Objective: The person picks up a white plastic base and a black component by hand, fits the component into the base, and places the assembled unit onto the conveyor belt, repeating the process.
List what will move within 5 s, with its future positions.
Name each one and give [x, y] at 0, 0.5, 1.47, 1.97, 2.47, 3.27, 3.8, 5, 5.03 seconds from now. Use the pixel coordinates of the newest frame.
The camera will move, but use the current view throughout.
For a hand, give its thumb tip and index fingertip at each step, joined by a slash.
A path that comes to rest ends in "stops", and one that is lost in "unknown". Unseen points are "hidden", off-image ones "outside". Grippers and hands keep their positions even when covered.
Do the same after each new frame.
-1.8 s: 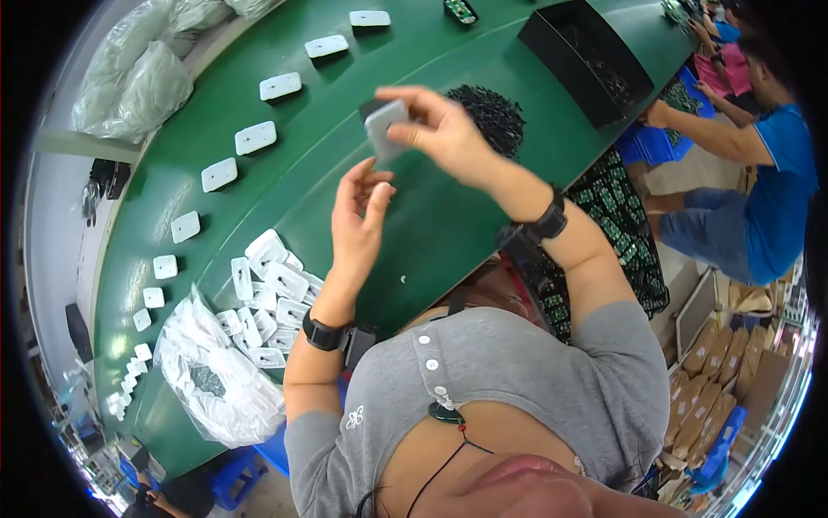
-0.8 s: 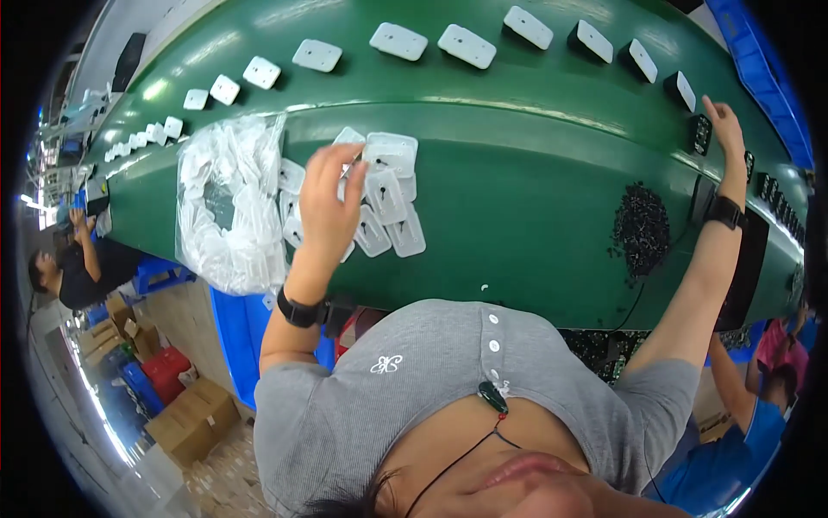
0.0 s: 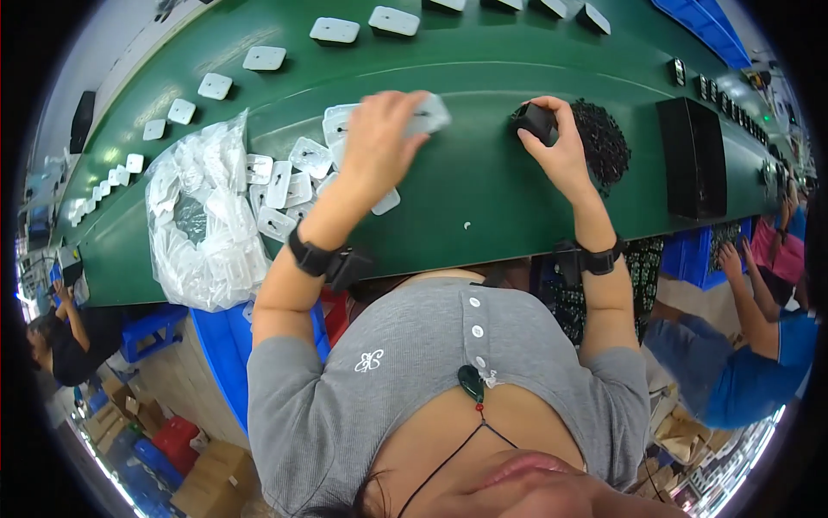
white plastic base: [424, 117] [482, 152] [489, 154] [603, 59] [632, 50] hidden hidden [634, 47] [634, 47]
black housing: [533, 123] [523, 148] [496, 139] hidden hidden hidden hidden [628, 53] [628, 53]
white plastic base: [342, 123] [342, 123] [342, 123] [342, 123] [342, 123] [340, 121] [350, 115] [440, 168] [445, 166]
left hand: [415, 135]/[417, 95] [465, 158]/[486, 130] [464, 158]/[472, 124] [522, 140]/[524, 127] [453, 177]/[457, 157] [327, 133]/[318, 116] [329, 111]/[327, 102] [436, 143]/[443, 144] [437, 144]/[442, 145]
right hand: [525, 132]/[535, 103] [529, 162]/[534, 135] [493, 145]/[493, 114] [610, 63]/[609, 50] [632, 45]/[627, 40] [638, 137]/[636, 129] [618, 210]/[627, 200] [452, 178]/[459, 170] [454, 178]/[459, 169]

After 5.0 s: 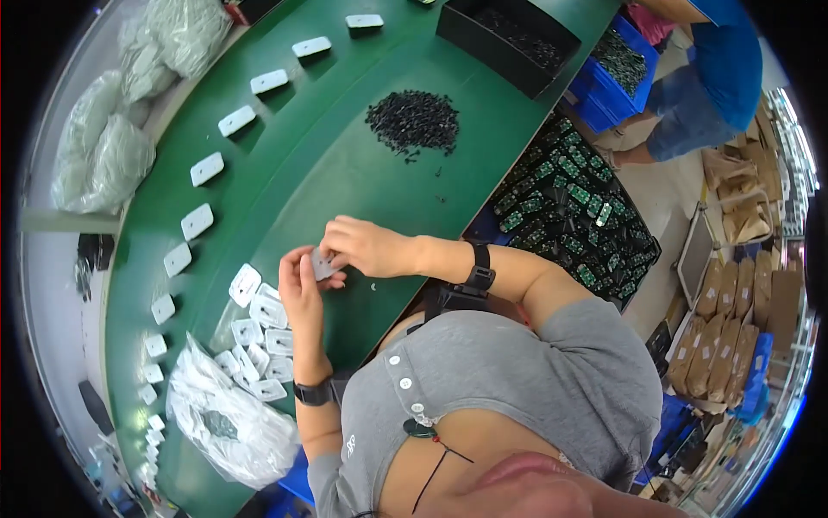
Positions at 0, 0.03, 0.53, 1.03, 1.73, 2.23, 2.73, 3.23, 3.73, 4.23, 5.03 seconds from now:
white plastic base: [322, 264] [324, 259] [335, 254] [328, 234] [369, 261] [346, 234] [348, 242] [359, 243] [323, 241] [337, 233] [368, 251]
left hand: [304, 250]/[312, 244] [305, 251]/[312, 244] [317, 251]/[317, 244] [330, 243]/[329, 239] [350, 251]/[356, 242] [348, 250]/[347, 241] [345, 252]/[347, 248] [343, 254]/[338, 235] [302, 224]/[298, 217] [344, 252]/[321, 227] [351, 276]/[340, 242]
right hand: [337, 262]/[334, 253] [337, 261]/[334, 252] [333, 236]/[334, 230] [336, 241]/[337, 239] [365, 241]/[365, 236] [355, 242]/[360, 239] [362, 238]/[362, 218] [361, 248]/[368, 229] [518, 153]/[511, 166] [457, 190]/[481, 186] [417, 232]/[393, 212]

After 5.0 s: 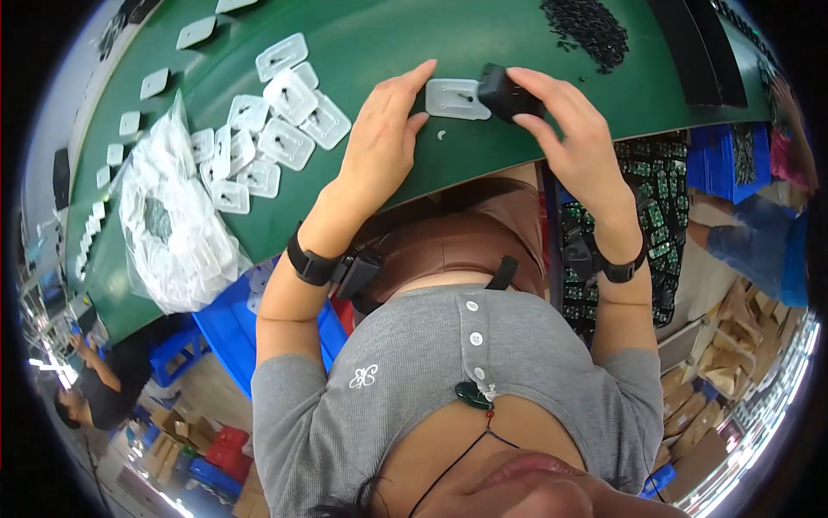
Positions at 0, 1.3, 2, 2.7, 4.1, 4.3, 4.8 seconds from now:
white plastic base: [457, 98] [512, 40] outside outside stops
black housing: [507, 95] [492, 20] outside outside stops
white plastic base: hidden hidden hidden hidden [413, 61] [400, 47] [358, 18]
left hand: [415, 115]/[434, 65] [497, 73]/[486, 65] [352, 154]/[363, 138] [169, 208]/[164, 211] [402, 60]/[417, 44] [385, 48]/[395, 30] [361, 48]/[355, 33]
right hand: [531, 114]/[526, 72] [522, 39]/[525, 13] outside outside [537, 4]/outside outside [372, 11]/[389, 26]

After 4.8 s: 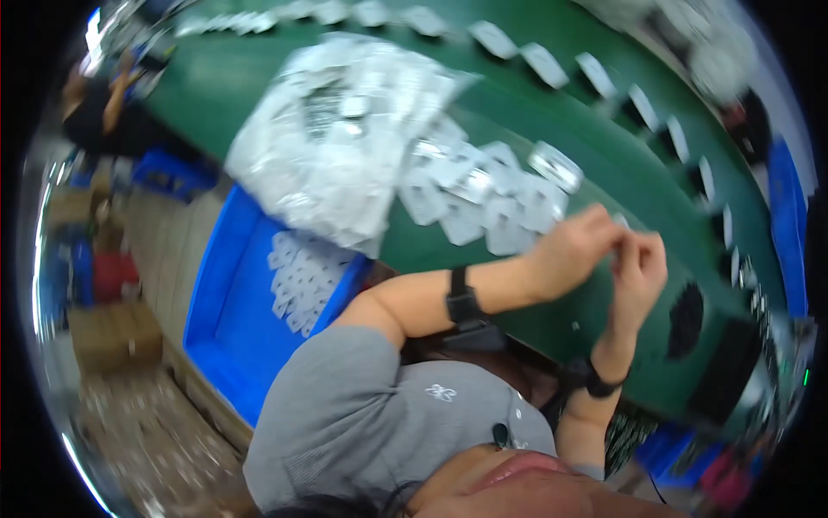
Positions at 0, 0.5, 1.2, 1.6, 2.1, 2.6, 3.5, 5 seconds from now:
white plastic base: [620, 224] [619, 232] [631, 249] [626, 262] [613, 293] [612, 276] [606, 283] [582, 290]
left hand: [605, 243]/[613, 235] [610, 250]/[612, 242] [619, 249]/[612, 247] [609, 266]/[615, 261] [603, 293]/[605, 288] [601, 272]/[606, 262] [592, 274]/[588, 275] [575, 269]/[582, 260]
right hand: [628, 229]/[622, 244] [631, 245]/[627, 245] [645, 267]/[643, 266] [630, 278]/[634, 278] [640, 285]/[644, 283] [625, 294]/[629, 297] [593, 287]/[598, 296] [640, 352]/[644, 351]

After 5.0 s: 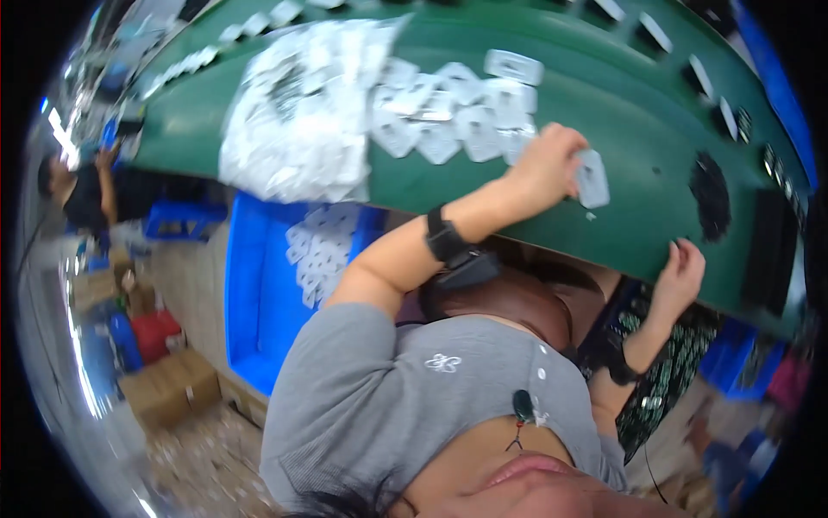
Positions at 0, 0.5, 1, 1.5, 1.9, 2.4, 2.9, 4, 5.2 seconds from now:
clear bag of white bases: [308, 110] [308, 110] [318, 112] [317, 110] [303, 89] [297, 117] stops
small black pin: [675, 242] [673, 242] [658, 210] [648, 211] [645, 207] [641, 203] [625, 194] [594, 209] [584, 215]
left hand: [576, 160]/[581, 150] [308, 83]/[303, 73] [318, 75]/[301, 74] [331, 48]/[318, 59] [254, 7]/[267, 16] [283, 88]/[275, 85] [314, 102]/[300, 99] [572, 207]/[593, 197] [570, 213]/[570, 213]
right hand: [677, 244]/[681, 243] [684, 234]/[682, 234] [664, 212]/[664, 209] [654, 213]/[655, 209] [653, 209]/[653, 207] [646, 205]/[646, 201] [633, 195]/[634, 188] [601, 212]/[601, 210] [593, 221]/[612, 217]

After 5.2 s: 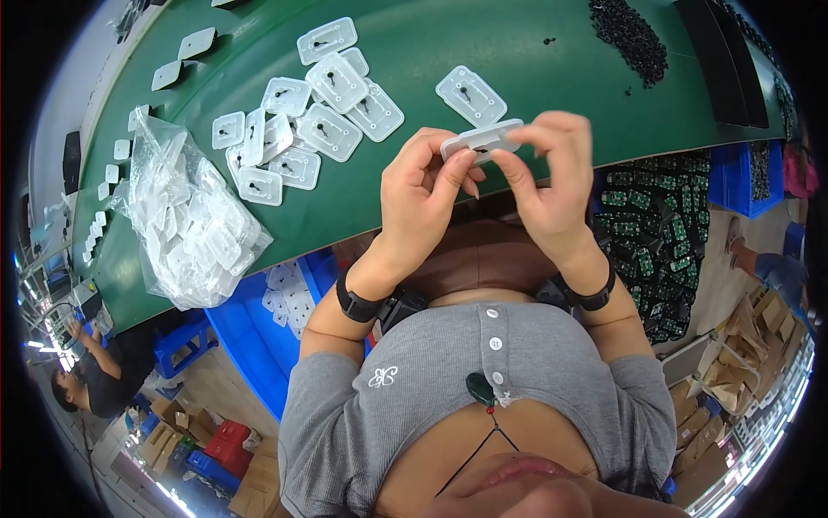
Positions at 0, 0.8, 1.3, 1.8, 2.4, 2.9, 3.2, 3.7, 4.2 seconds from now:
white plastic base: [483, 140] [457, 136] stops
white plastic base: hidden hidden hidden hidden [243, 187] [496, 159] [486, 153] [487, 146] [476, 151]
small black pin: [481, 149] [447, 134] [449, 142] [449, 142] [449, 142] hidden hidden hidden hidden
small black pin: hidden hidden hidden hidden [494, 101] [507, 155] [500, 156] [483, 160] [473, 156]
left hand: [468, 153]/[469, 152] [426, 131]/[429, 124] [253, 167]/[246, 151] [175, 233]/[174, 200] [223, 193]/[218, 184] [481, 163]/[499, 150] [478, 169]/[491, 154] [474, 164]/[472, 155] [465, 161]/[456, 159]
right hand: [498, 147]/[517, 131] [534, 75]/[539, 54] [584, 38]/[586, 35] [586, 39]/[585, 33] [501, 98]/[506, 79] [517, 159]/[524, 140] [510, 164]/[514, 157] [495, 165]/[506, 166] [502, 159]/[517, 152]

